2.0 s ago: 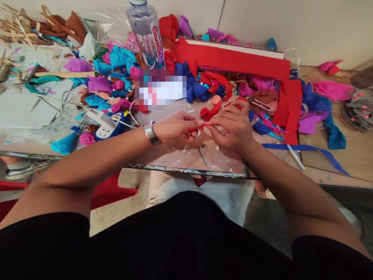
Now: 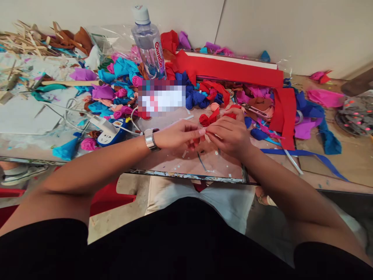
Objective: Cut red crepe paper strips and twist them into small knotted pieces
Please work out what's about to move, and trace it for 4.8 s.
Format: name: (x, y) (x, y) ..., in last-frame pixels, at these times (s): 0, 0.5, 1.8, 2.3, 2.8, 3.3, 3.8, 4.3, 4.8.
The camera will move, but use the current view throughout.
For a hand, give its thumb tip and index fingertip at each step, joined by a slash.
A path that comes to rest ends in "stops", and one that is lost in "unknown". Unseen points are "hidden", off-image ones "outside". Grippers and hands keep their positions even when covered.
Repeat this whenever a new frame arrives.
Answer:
left hand: (210, 134)/(202, 143) (210, 133)/(201, 137) (202, 133)/(203, 130) (201, 134)/(203, 132) (208, 128)/(202, 137) (210, 134)/(202, 140) (201, 133)/(202, 133) (208, 125)/(203, 141) (204, 134)/(203, 137)

